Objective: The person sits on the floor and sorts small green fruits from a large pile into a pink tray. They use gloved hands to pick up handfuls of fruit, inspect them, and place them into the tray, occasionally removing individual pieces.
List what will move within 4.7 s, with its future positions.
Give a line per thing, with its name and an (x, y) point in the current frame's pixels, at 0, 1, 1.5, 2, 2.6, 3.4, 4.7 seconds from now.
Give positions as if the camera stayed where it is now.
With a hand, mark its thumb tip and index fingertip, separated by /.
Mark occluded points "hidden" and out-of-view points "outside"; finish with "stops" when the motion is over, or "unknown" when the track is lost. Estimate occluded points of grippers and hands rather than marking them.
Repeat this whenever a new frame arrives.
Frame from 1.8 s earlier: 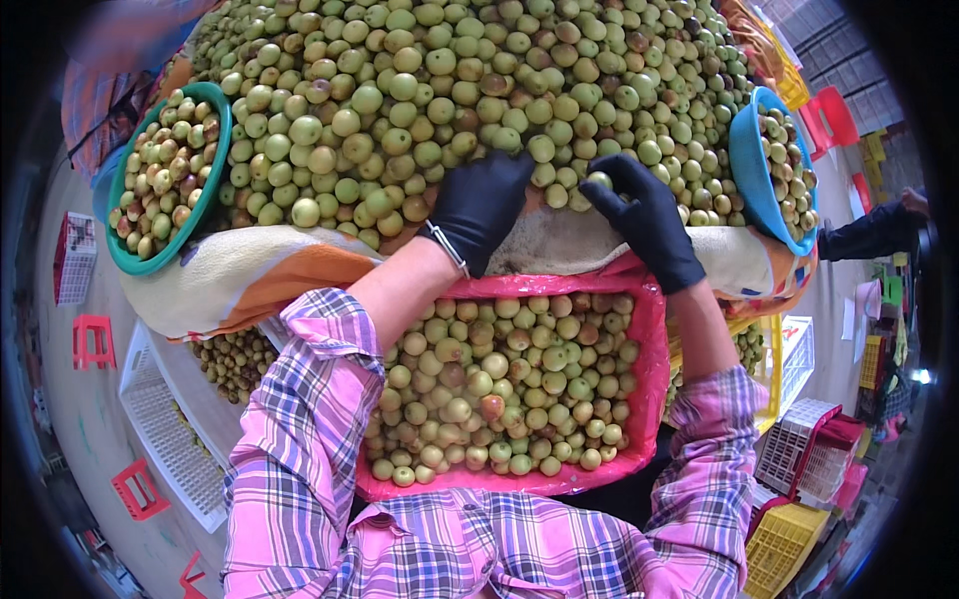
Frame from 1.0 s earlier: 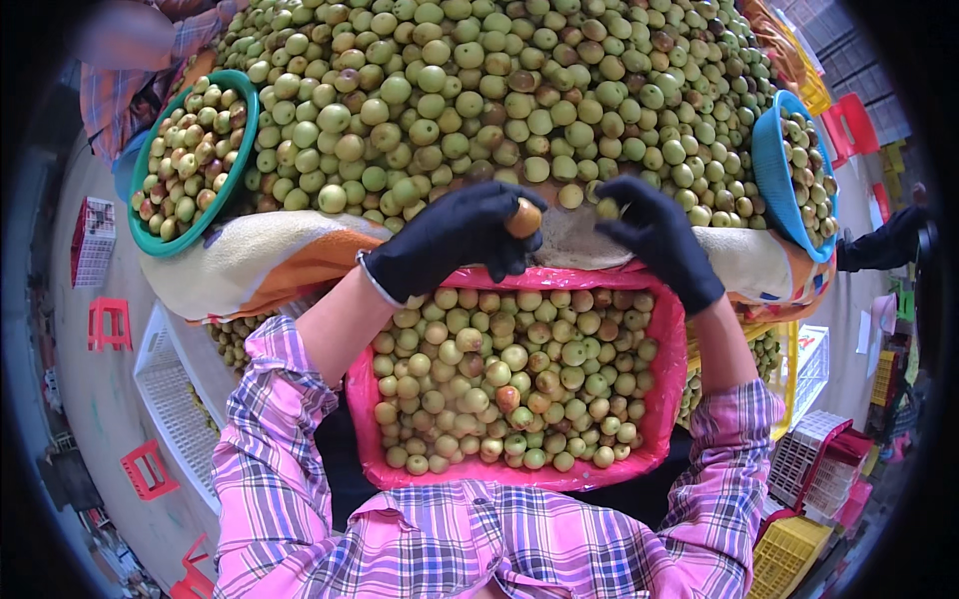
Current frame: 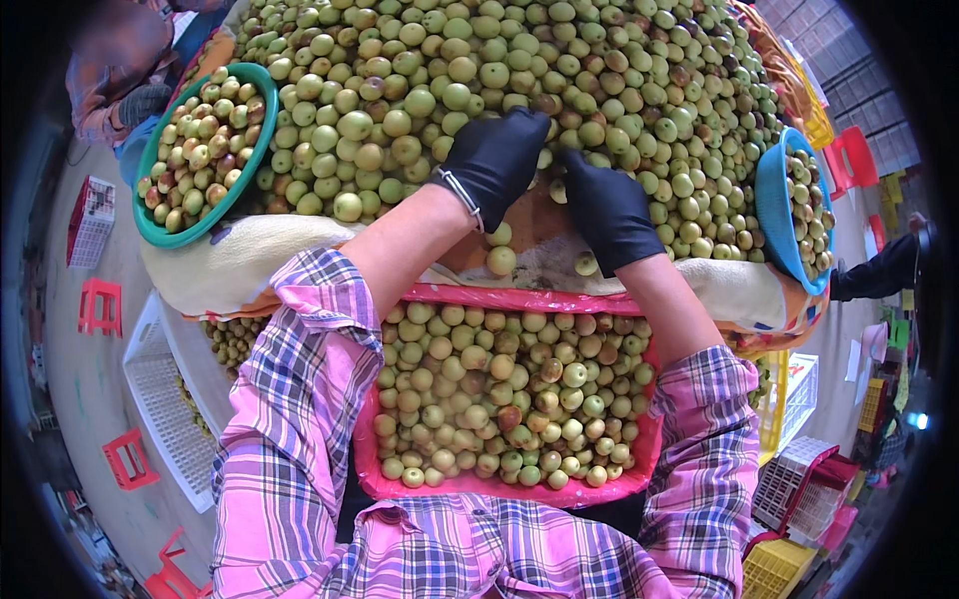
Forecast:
handful of yellow-red fruits: hidden hidden hidden (552, 104) (555, 188) hidden hidden
left hand: (527, 144)/(532, 134) (464, 311)/(476, 278) (530, 115)/(540, 88) (545, 127)/(552, 74) (566, 231)/(571, 164) (432, 307)/(446, 271) (594, 118)/(592, 118)
right hand: (573, 179)/(568, 170) (556, 230)/(564, 215) (574, 129)/(564, 89) (548, 129)/(556, 83) (571, 227)/(565, 166) (624, 160)/(615, 128) (732, 147)/(712, 115)

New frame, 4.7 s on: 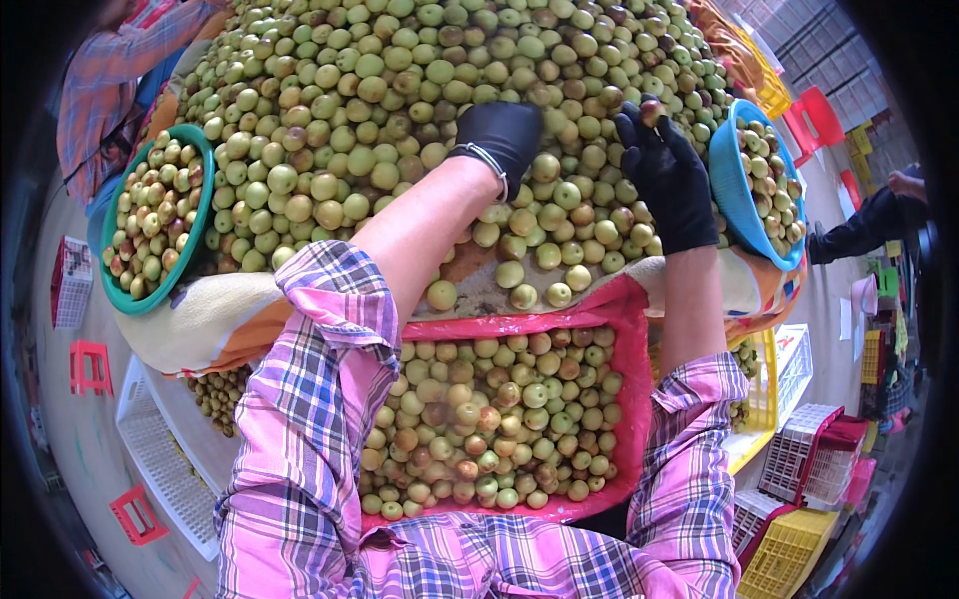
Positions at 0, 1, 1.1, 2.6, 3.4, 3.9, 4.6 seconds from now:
dark red fruit: (650, 112) (521, 346) (500, 358) stops
left hand: (521, 127)/(521, 127) (385, 391)/(381, 368) (384, 393)/(381, 371) (197, 414)/(199, 408) (244, 439)/(237, 413) (418, 379)/(430, 369) (383, 463)/(381, 450)
right hand: (670, 128)/(644, 99) (530, 369)/(534, 324) (529, 370)/(532, 325) (618, 323)/(613, 300) (542, 425)/(530, 385) (508, 391)/(502, 349) (559, 366)/(556, 341)

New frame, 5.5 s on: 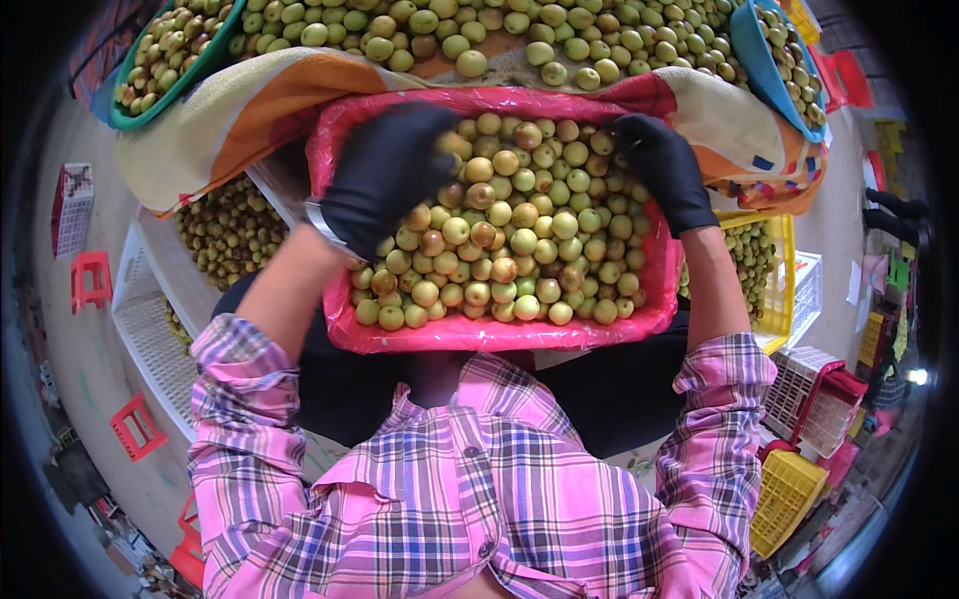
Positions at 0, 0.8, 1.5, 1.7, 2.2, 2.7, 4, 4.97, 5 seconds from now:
left hand: (437, 157)/(443, 123) (363, 162)/(366, 144) (363, 204)/(377, 188) (363, 181)/(369, 160) (393, 197)/(395, 174) (449, 228)/(454, 212) (275, 79)/(275, 61) (380, 128)/(378, 111) (373, 123)/(371, 104)
right hand: (622, 141)/(618, 120) (668, 124)/(664, 104) (583, 168)/(576, 146) (496, 238)/(486, 217) (530, 220)/(517, 201) (509, 271)/(506, 259) (525, 180)/(503, 154) (564, 207)/(566, 179) (563, 209)/(565, 181)

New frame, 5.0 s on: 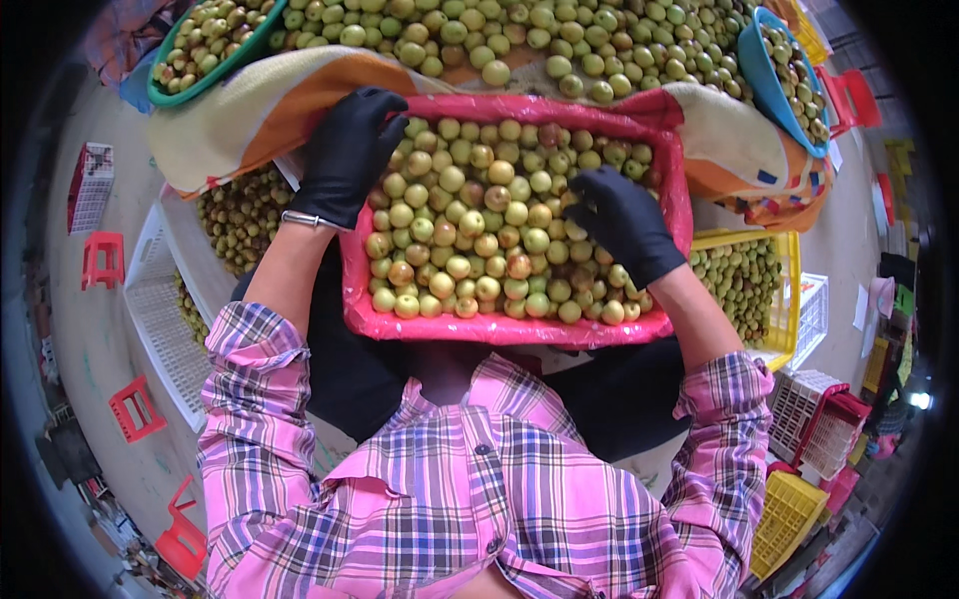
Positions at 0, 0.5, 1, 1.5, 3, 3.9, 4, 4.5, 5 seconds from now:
pale yellow-green fruit: hidden hidden hidden hidden outside (577, 154) (541, 172) (398, 142) hidden
left hand: (402, 123)/(401, 106) (377, 34)/(374, 2) (371, 9)/outside (368, 6)/outside (373, 5)/outside outside (365, 0)/(356, 3) outside/(358, 5) (370, 5)/outside
right hand: (576, 216)/(579, 189) (583, 124)/(582, 94) (522, 46)/(517, 29) (632, 160)/(641, 126) (555, 7)/outside (568, 161)/(561, 136) (528, 187)/(527, 157) (415, 158)/(402, 124) (473, 171)/(458, 145)

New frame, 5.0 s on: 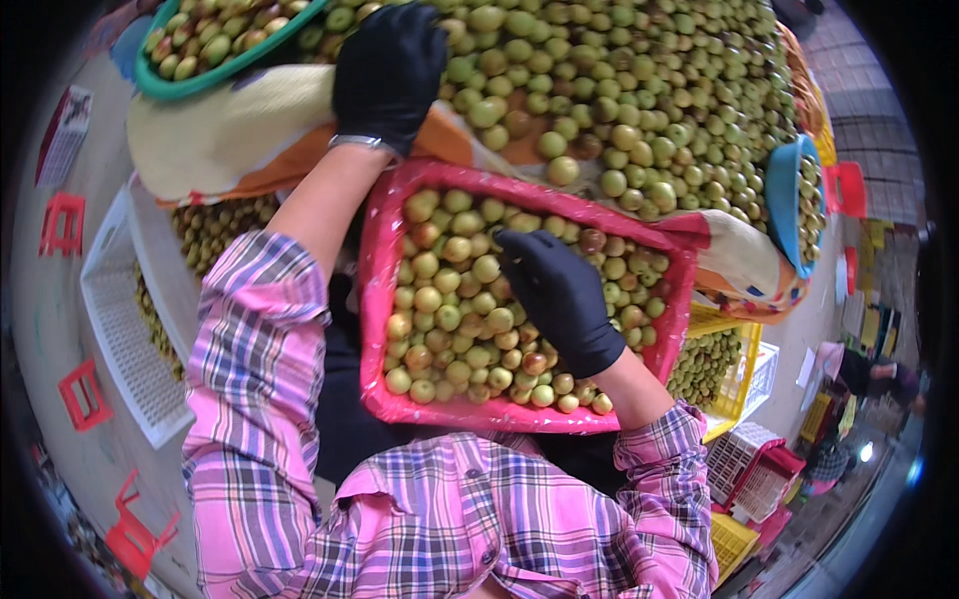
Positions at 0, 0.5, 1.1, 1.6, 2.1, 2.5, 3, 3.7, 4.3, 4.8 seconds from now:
small yellow-green fruit: hidden hidden hidden hidden (670, 129) (681, 182) (689, 260) (653, 370) (669, 348) hidden
left hand: (442, 31)/(432, 15) (436, 34)/(431, 12) (435, 33)/(429, 13) (428, 33)/(420, 14) (439, 34)/(431, 14) (440, 33)/(430, 15) (434, 29)/(424, 13) (424, 27)/(415, 5) stops
right hand: (513, 267)/(505, 239) (624, 173)/(633, 139) (693, 152)/(690, 132) (689, 158)/(698, 133) (665, 143)/(677, 118) (664, 141)/(670, 120) (682, 275)/(691, 240) (639, 376)/(652, 355) (658, 361)/(666, 333) (669, 363)/(677, 340)

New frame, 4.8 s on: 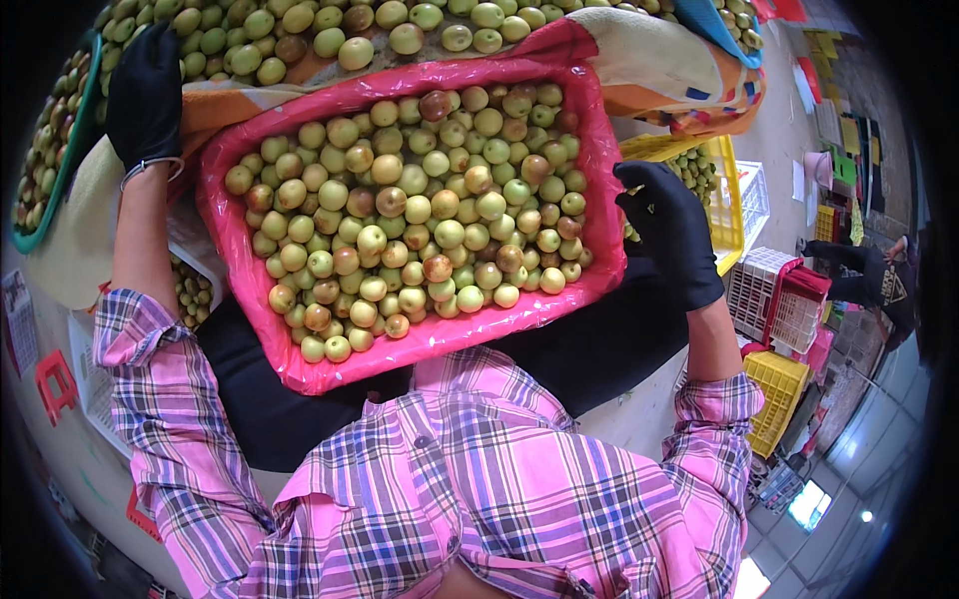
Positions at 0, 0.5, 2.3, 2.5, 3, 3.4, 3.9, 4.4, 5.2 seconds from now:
left hand: (176, 32)/(167, 21) (178, 43)/(169, 31) (439, 64)/(464, 24) (445, 58)/(466, 21) (448, 58)/(465, 26) (448, 57)/(461, 27) (451, 53)/(460, 22) stops
right hand: (620, 209)/(617, 178) (598, 141)/(598, 123) outside outside outside outside outside outside outside

